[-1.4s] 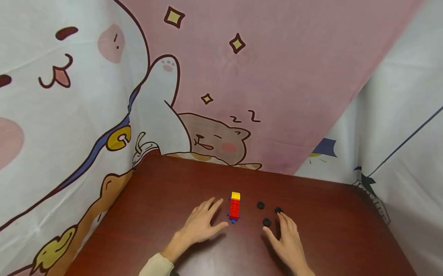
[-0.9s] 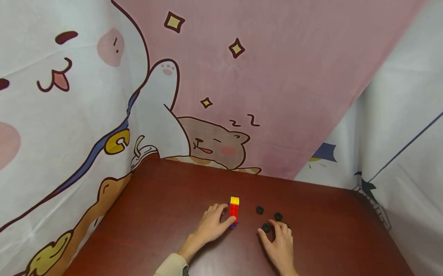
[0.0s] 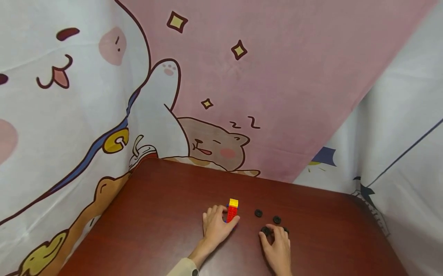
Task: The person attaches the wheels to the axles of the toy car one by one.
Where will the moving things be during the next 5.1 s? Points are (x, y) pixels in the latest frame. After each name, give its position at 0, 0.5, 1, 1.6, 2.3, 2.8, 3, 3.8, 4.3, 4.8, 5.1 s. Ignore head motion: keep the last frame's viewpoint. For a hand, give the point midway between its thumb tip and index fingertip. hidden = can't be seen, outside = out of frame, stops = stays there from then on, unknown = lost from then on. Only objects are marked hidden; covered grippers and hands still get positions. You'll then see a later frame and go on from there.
red, yellow and blue toy car: (232, 212) (231, 212) (230, 209) (226, 200) (225, 201) (226, 201) (227, 202) (230, 201) stops
black toy wheel: (266, 231) (252, 219) (252, 209) (253, 209) (252, 208) (249, 208) (251, 208) (241, 210) (234, 213) (235, 215) hidden
left hand: (238, 215) (236, 215) (234, 211) (232, 203) (231, 202) (232, 203) (232, 203) (234, 203) stops
right hand: (268, 230) (257, 218) (254, 208) (256, 206) (257, 206) (253, 208) (254, 207) (244, 210) (236, 212) (236, 213) (242, 209)

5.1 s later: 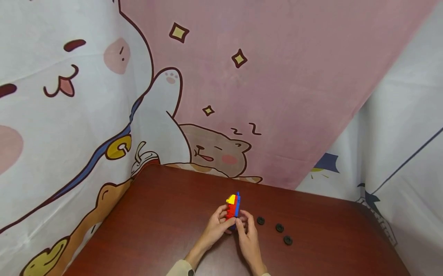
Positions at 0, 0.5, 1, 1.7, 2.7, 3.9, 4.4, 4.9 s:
red, yellow and blue toy car: (233, 209) (233, 210) (234, 210) (234, 210) (231, 213) (236, 223) stops
black toy wheel: hidden hidden hidden hidden (235, 226) (239, 236) stops
right hand: (243, 216) (241, 217) (242, 217) (242, 216) (245, 217) (244, 219) (247, 218) (254, 221)

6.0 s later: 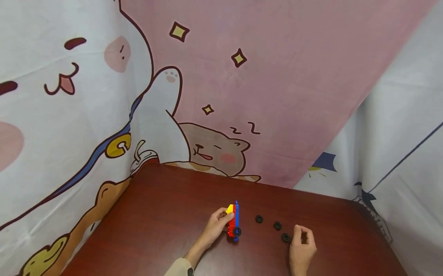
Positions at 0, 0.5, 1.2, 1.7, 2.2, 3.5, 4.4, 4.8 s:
black toy wheel: (286, 238) (286, 238) (288, 237) (290, 237) (289, 235) (291, 229) (283, 225) (279, 224)
right hand: (302, 228) (304, 228) (288, 233) (292, 236) (291, 235) (296, 228) (288, 223) (282, 222)

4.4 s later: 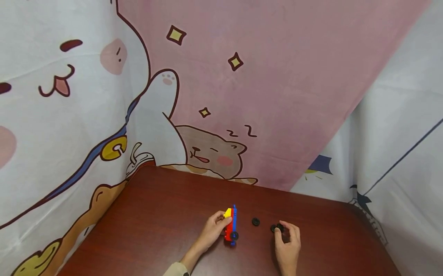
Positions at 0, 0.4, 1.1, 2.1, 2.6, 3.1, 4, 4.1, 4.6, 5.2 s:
black toy wheel: (235, 236) (234, 236) (234, 236) (235, 236) (234, 235) (233, 236) (231, 238) (231, 238) (230, 239) (228, 243)
black toy wheel: (280, 228) (275, 226) (267, 223) (248, 212) (247, 212) (240, 213) (235, 216) (233, 216) hidden hidden
right hand: (284, 226) (279, 224) (271, 222) (252, 212) (252, 213) (245, 215) (239, 218) (238, 218) (239, 218) (237, 214)

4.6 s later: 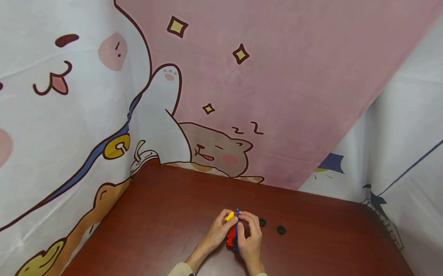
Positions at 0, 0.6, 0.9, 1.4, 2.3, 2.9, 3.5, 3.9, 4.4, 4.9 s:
red, yellow and blue toy car: (233, 229) (232, 231) (231, 232) (231, 231) (241, 226) (240, 219) (239, 216) (238, 214) (239, 214) (243, 214)
black toy wheel: (235, 241) (233, 244) (232, 245) (232, 244) (241, 237) (242, 229) hidden hidden hidden hidden
black toy wheel: hidden hidden hidden hidden (249, 216) (248, 209) (248, 208) (247, 206) (248, 207) (252, 205)
right hand: (244, 219) (243, 214) (241, 215) (241, 216) (258, 212) (254, 214) (246, 215) (245, 215) (244, 217) (248, 216)

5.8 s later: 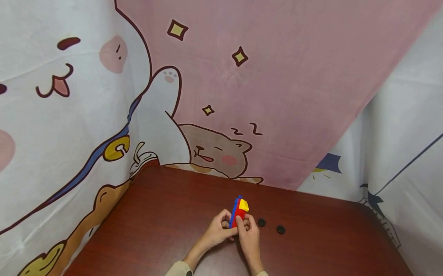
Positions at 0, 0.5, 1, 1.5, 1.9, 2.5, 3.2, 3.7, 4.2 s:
left hand: (242, 227) (236, 215) (240, 218) stops
right hand: (244, 217) (247, 219) (244, 221) (242, 219) (252, 216) (286, 219) (300, 221) (287, 222) (282, 226)

